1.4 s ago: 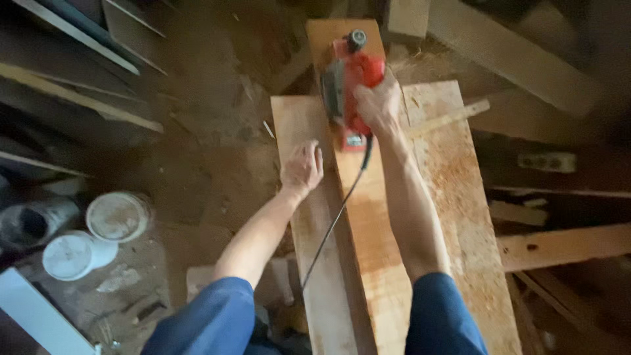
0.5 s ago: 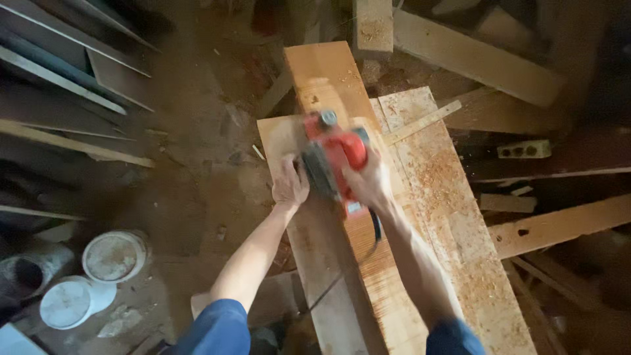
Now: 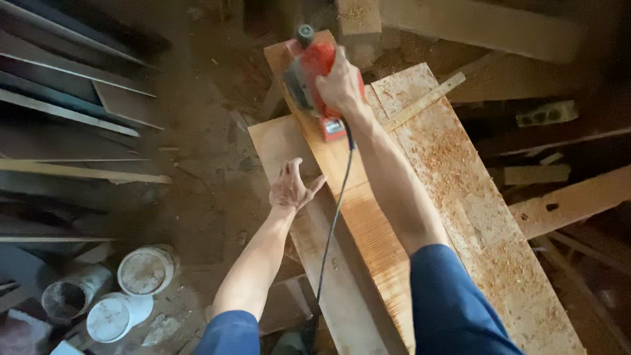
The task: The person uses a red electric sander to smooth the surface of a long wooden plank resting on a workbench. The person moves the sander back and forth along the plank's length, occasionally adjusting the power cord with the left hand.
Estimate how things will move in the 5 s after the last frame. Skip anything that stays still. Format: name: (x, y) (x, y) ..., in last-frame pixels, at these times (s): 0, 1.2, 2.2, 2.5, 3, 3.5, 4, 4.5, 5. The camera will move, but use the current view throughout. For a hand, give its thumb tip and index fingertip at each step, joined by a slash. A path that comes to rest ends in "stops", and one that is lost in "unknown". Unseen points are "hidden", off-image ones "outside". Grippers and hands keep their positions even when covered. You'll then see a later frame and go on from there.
red corded electric sander: (317, 83) (338, 60) outside outside (448, 328) outside outside (393, 265) outside
left hand: (323, 177)/(300, 158) (324, 172)/(315, 149) (380, 295)/(368, 272) (379, 290)/(367, 268) (399, 293)/(389, 272) outside (441, 304)/(422, 288) (332, 275)/(330, 262) (339, 276)/(335, 270)
right hand: (323, 75)/(334, 52) (347, 56)/(354, 40) outside outside (454, 337)/(456, 309) outside outside (402, 272)/(410, 241) outside

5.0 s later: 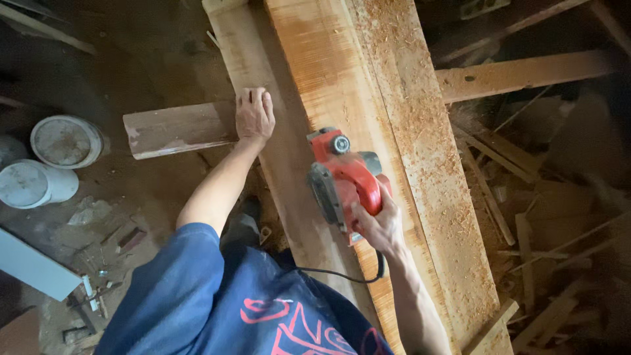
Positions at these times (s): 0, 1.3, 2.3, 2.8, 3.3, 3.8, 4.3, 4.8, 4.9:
red corded electric sander: (345, 183) (425, 242) (422, 202) (403, 160) (346, 86) (346, 172) outside (325, 116) (346, 154)
left hand: (267, 96)/(263, 93) (313, 109)/(297, 89) (312, 118)/(294, 97) (312, 120)/(294, 100) (297, 117)/(290, 100) (273, 112)/(269, 94) (268, 109)/(268, 96) (273, 113)/(269, 91) (281, 115)/(278, 89)
right hand: (355, 205)/(360, 184) (413, 257)/(432, 236) (420, 218)/(434, 195) (410, 170)/(418, 151) (354, 94)/(350, 65) (356, 188)/(363, 165) outside (334, 128)/(349, 107) (356, 168)/(372, 143)

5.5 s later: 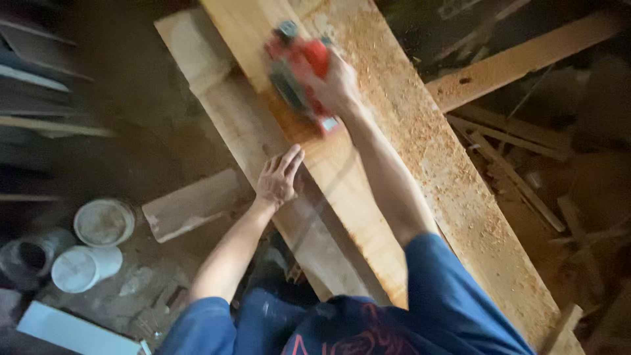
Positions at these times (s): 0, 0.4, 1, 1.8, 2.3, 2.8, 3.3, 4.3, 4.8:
red corded electric sander: (303, 75) (300, 61) (367, 195) outside outside outside (303, 48) (494, 346) (447, 280)
left hand: (292, 178)/(301, 149) (289, 175)/(299, 144) (283, 136)/(280, 117) (236, 55)/(218, 36) (227, 65)/(216, 56) (240, 63)/(217, 44) (227, 62)/(208, 42) (393, 256)/(380, 234) (375, 253)/(369, 234)
right hand: (301, 71)/(317, 50) (298, 61)/(311, 29) (380, 207)/(389, 184) outside outside outside (306, 57)/(317, 30) outside/(512, 340) (447, 294)/(453, 270)

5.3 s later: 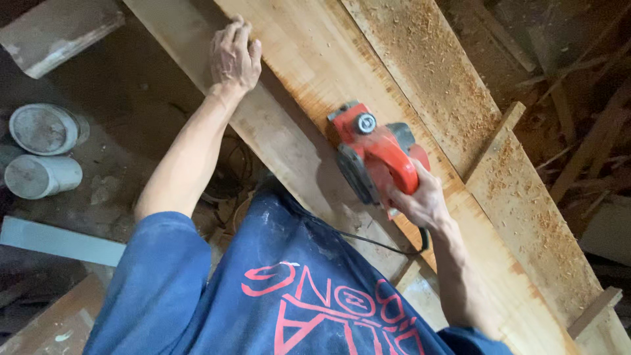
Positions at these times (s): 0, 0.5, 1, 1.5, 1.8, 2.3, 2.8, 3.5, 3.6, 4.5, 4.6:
red corded electric sander: (378, 160) outside (425, 125) (491, 241) (458, 167) (434, 183) (455, 245) (406, 133) (415, 129) (489, 274) (490, 285)
left hand: (256, 42)/(247, 25) (223, 36)/(214, 14) (351, 105)/(342, 83) (375, 125)/(357, 101) (368, 127)/(355, 108) (355, 120)/(346, 102) (361, 123)/(354, 108) (355, 132)/(342, 119) (370, 166)/(362, 155) (402, 345)/(399, 334) (406, 351)/(402, 340)
right hand: (388, 188)/(391, 161) (274, 0)/outside (421, 132)/(439, 110) (499, 261)/(518, 239) (453, 180)/(468, 157) (437, 200)/(448, 176) (462, 274)/(468, 252) (411, 132)/(414, 115) (415, 131)/(418, 115) (491, 273)/(494, 263) (495, 281)/(506, 268)

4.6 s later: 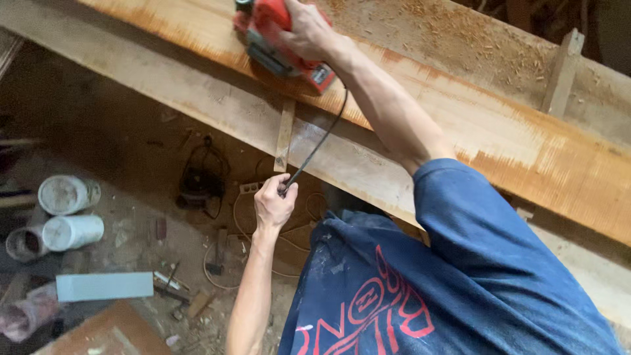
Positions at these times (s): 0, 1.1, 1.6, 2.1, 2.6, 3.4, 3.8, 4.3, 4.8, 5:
red corded electric sander: (281, 41) (424, 84) (464, 89) (508, 109) (370, 75) (508, 159) (381, 112) (558, 140) (612, 154) (537, 112)
left hand: (294, 184)/(286, 175) (368, 121)/(345, 115) (365, 118)/(344, 110) (366, 118)/(344, 110) (358, 128)/(345, 117) (366, 152)/(351, 144) (349, 155)/(335, 152) (437, 149)/(412, 132) (444, 151)/(424, 136) (444, 153)/(424, 139)
right hand: (269, 28)/(267, 8) (438, 82)/(435, 50) (479, 93)/(477, 59) (532, 119)/(531, 86) (381, 72)/(377, 61) (538, 171)/(526, 143) (385, 115)/(380, 83) (571, 158)/(572, 122) outside (554, 118)/(548, 88)

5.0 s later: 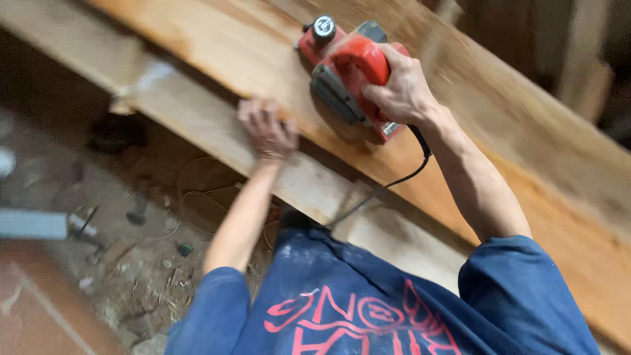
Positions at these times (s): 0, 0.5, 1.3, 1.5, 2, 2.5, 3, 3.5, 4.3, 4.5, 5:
red corded electric sander: (353, 78) (306, 49) (347, 65) outside (302, 74) (413, 183) (286, 116) (239, 101) (468, 184) (408, 119) (493, 168)
left hand: (289, 115)/(271, 97) (288, 117)/(269, 96) (286, 112)/(269, 93) (286, 115)/(267, 94) (258, 102)/(239, 91) (271, 120)/(254, 106) (235, 125)/(225, 120) (234, 128)/(230, 119) (348, 151)/(307, 138) (348, 150)/(308, 138) (344, 147)/(307, 135)
right hand: (367, 87)/(365, 53) (314, 50)/(311, 8) (361, 75)/(362, 41) outside (317, 77)/(312, 57) (438, 211)/(432, 185) (300, 127)/(295, 98) (244, 91)/(235, 60) (482, 199)/(487, 170) (413, 117)/(416, 90) (498, 181)/(509, 148)

